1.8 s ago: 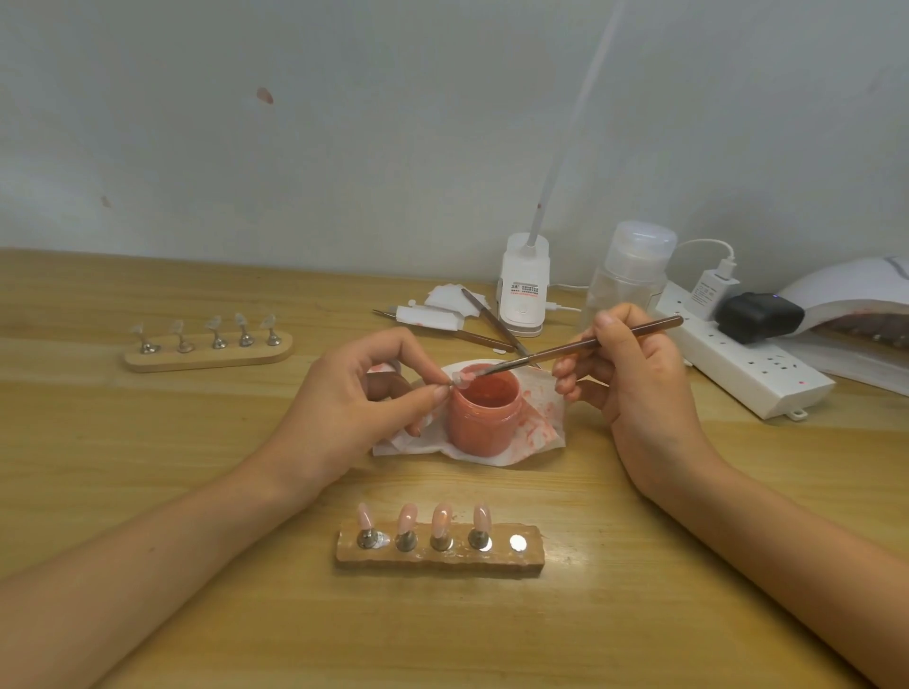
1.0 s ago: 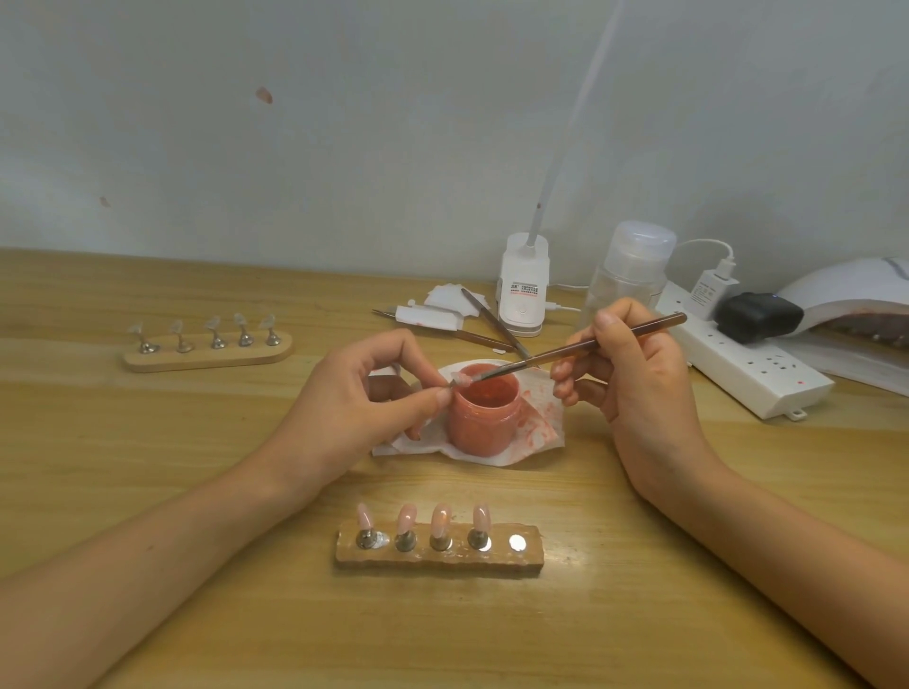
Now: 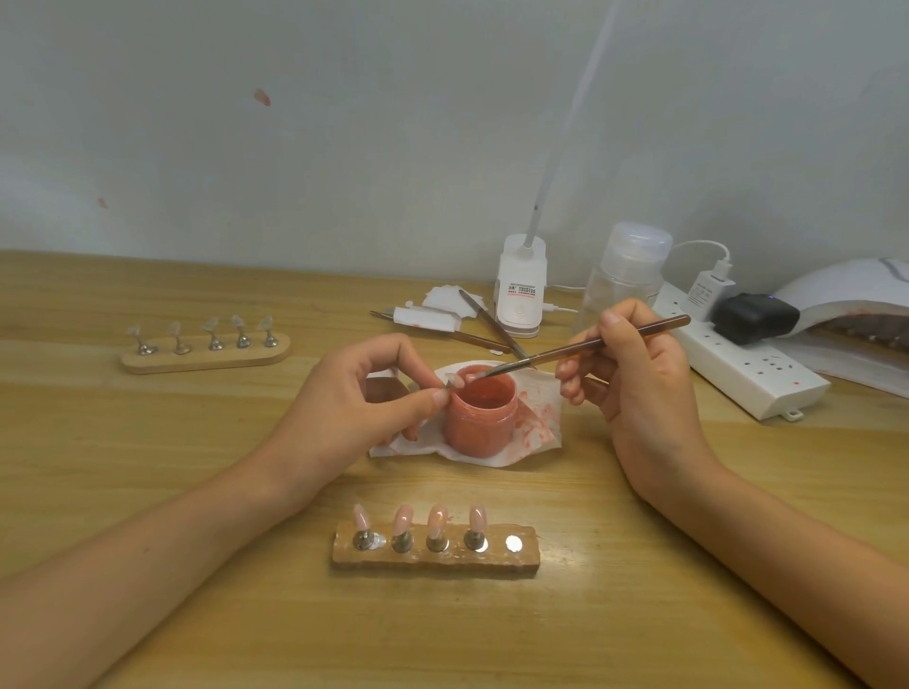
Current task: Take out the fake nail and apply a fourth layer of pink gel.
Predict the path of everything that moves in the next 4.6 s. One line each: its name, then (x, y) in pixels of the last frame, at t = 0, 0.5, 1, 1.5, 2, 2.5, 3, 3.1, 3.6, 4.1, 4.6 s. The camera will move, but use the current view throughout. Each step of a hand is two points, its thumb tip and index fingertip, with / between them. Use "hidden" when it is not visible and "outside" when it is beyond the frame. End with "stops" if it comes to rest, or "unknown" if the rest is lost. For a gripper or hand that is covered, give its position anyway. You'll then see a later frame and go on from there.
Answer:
pink fake nail on metal stand: (454, 382) (429, 353) (430, 346) (438, 358) (454, 382) stops
left hand: (450, 400)/(432, 396) (425, 373)/(430, 369) (429, 367)/(428, 360) (438, 371)/(433, 366) (448, 390)/(442, 385) (446, 389)/(443, 385) (446, 391)/(443, 386) (446, 392)/(443, 387) (450, 388)/(447, 384) (446, 388)/(443, 386) (444, 393)/(438, 390)

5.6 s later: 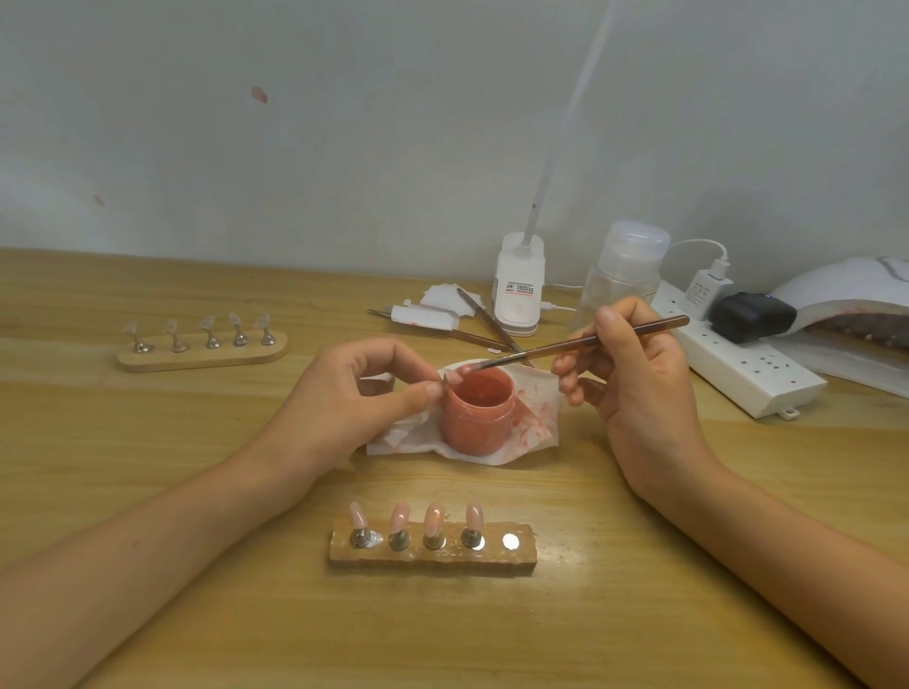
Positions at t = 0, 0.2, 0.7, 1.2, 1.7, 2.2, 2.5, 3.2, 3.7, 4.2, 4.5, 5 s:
brown nail brush: (577, 344) (572, 347) (578, 343) (598, 348) (642, 356) (558, 345) (566, 349) (578, 348) (613, 346) (650, 358) (687, 291) (629, 493)
right hand: (595, 306)/(584, 336) (588, 309)/(579, 337) (595, 306)/(584, 336) (616, 304)/(608, 335) (653, 319)/(645, 323) (593, 305)/(567, 334) (594, 306)/(577, 337) (602, 303)/(590, 337) (637, 300)/(622, 338) (665, 315)/(646, 338) (705, 260)/(676, 267) (646, 469)/(595, 475)

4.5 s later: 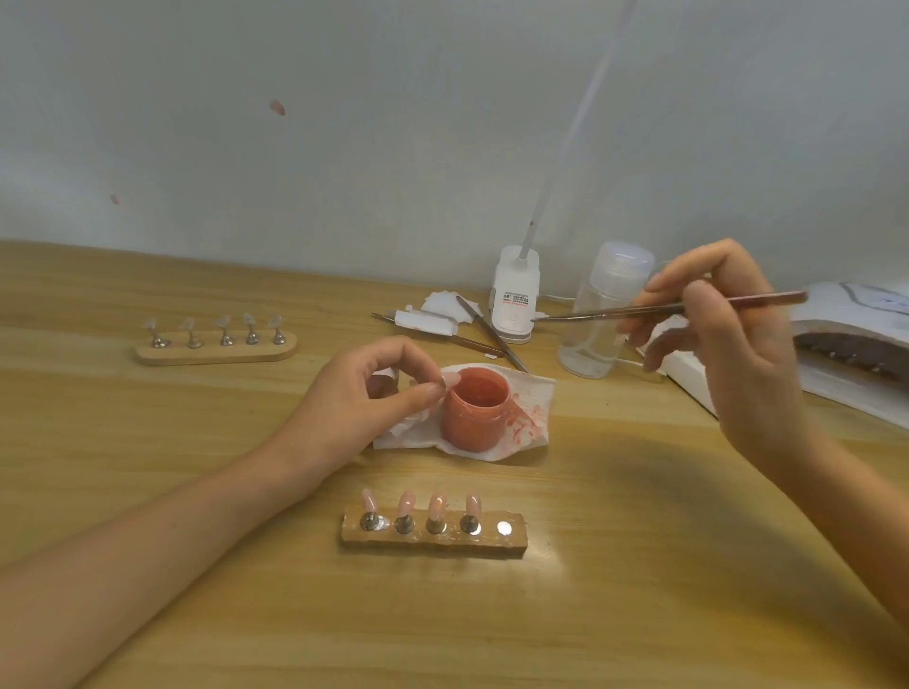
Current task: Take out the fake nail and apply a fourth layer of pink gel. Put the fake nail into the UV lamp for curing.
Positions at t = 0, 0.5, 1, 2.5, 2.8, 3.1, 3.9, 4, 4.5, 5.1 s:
brown nail brush: (668, 308) (611, 490) (569, 461) stops
pink fake nail on metal stand: (449, 378) (448, 375) (447, 385) (522, 502) (533, 499) (705, 491) (901, 443) stops
rectangular wooden nail holder: (433, 531) (433, 531) (433, 531) (436, 524) (446, 520) (622, 498) (865, 430) stops
wooden holder with five nails: hidden (849, 361) (849, 361) (849, 361) (849, 361) (849, 361) (849, 361) (849, 361) (849, 361) (867, 371)
left hand: (453, 390)/(441, 387) (459, 382)/(439, 381) (453, 391)/(433, 380) (419, 349)/(419, 389) (420, 349)/(418, 390) (415, 341)/(409, 391) (829, 490)/(836, 474) (825, 491)/(836, 474) (809, 496)/(833, 477) (809, 495)/(814, 482)
right hand: (682, 283)/(657, 288) (627, 467)/(582, 472) (473, 411)/(465, 385) (513, 539)/(503, 504) (526, 534)/(517, 497) (684, 527)/(690, 495) (892, 476)/(896, 444) outside/(903, 423) (887, 392)/(894, 388) (876, 380)/(908, 394)

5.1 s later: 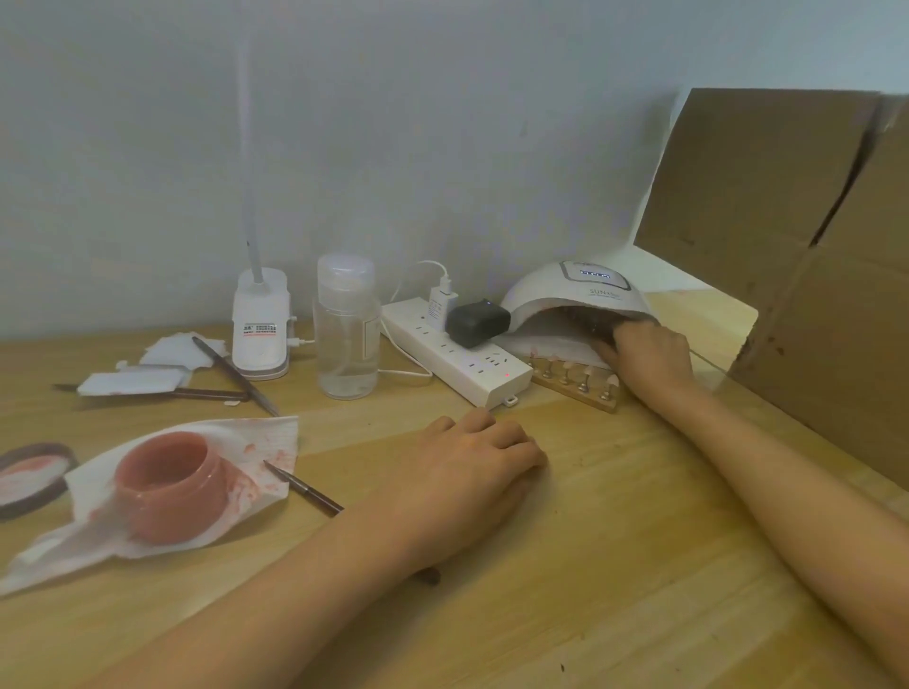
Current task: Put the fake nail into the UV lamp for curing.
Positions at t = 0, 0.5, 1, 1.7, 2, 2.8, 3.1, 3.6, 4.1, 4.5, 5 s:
pink fake nail on metal stand: (611, 386) (611, 386) (611, 386) (611, 386) (611, 386) (629, 349) (613, 339) (610, 334) (600, 323) stops
rectangular wooden nail holder: (574, 389) (574, 389) (574, 389) (574, 389) (574, 389) (592, 347) (581, 338) (574, 335) (567, 335) (568, 329) (564, 326)
wooden holder with five nails: (589, 332) (627, 360) (717, 389) (723, 358) hidden hidden hidden hidden hidden hidden hidden
right hand: (597, 338)/(619, 344) (653, 385)/(673, 391) (739, 420)/(763, 425) (703, 378)/(685, 369) (686, 376)/(679, 376) (621, 365)/(632, 363) (609, 363)/(624, 349) (587, 374)/(605, 342) (568, 357)/(603, 349) (546, 365)/(563, 334) (592, 283)/(592, 274)

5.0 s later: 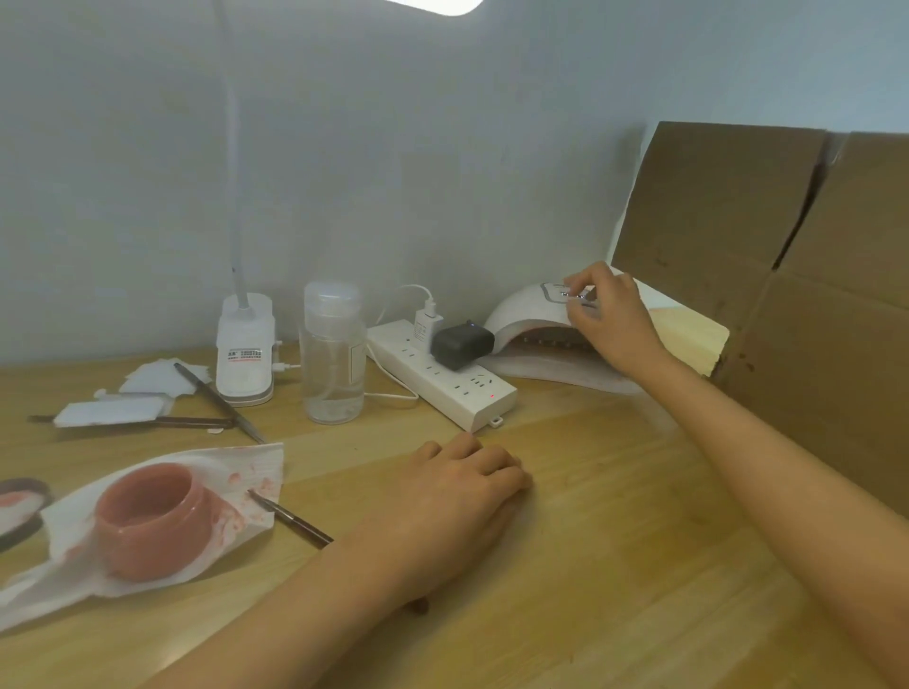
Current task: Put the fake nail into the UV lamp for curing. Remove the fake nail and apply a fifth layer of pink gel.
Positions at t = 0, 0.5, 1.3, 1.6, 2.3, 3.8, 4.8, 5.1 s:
brown nail brush: (322, 540) (322, 540) (322, 540) (322, 540) (322, 540) (345, 378) (248, 409) (277, 412)
oval wooden nail holder: hidden hidden outside outside outside (142, 678) stops
clear fake nail on metal stand: hidden hidden hidden outside outside outside outside (17, 521)
left hand: (521, 486)/(539, 463) (520, 484)/(537, 462) outside outside outside outside/(7, 529) (75, 505)/(63, 500) (93, 517)/(74, 507)
right hand: (572, 304)/(572, 296) (575, 293)/(578, 295) outside outside outside (335, 378)/(331, 378) (243, 408)/(226, 407) (286, 387)/(284, 404)

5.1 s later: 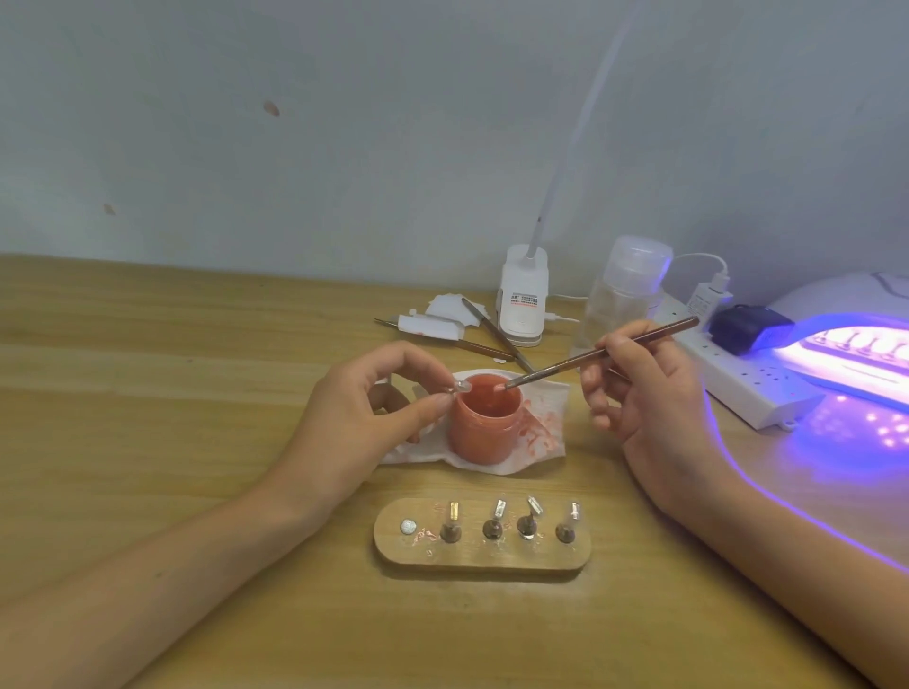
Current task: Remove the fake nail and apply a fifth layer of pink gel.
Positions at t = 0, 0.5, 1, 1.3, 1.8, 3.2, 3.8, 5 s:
brown nail brush: (596, 354) (577, 361) (572, 364) (577, 365) stops
left hand: (456, 402)/(452, 391) (455, 405)/(444, 402) (452, 406)/(441, 407) stops
right hand: (600, 333)/(609, 348) (586, 339)/(596, 356) (575, 342)/(587, 360) (579, 344)/(588, 362) stops

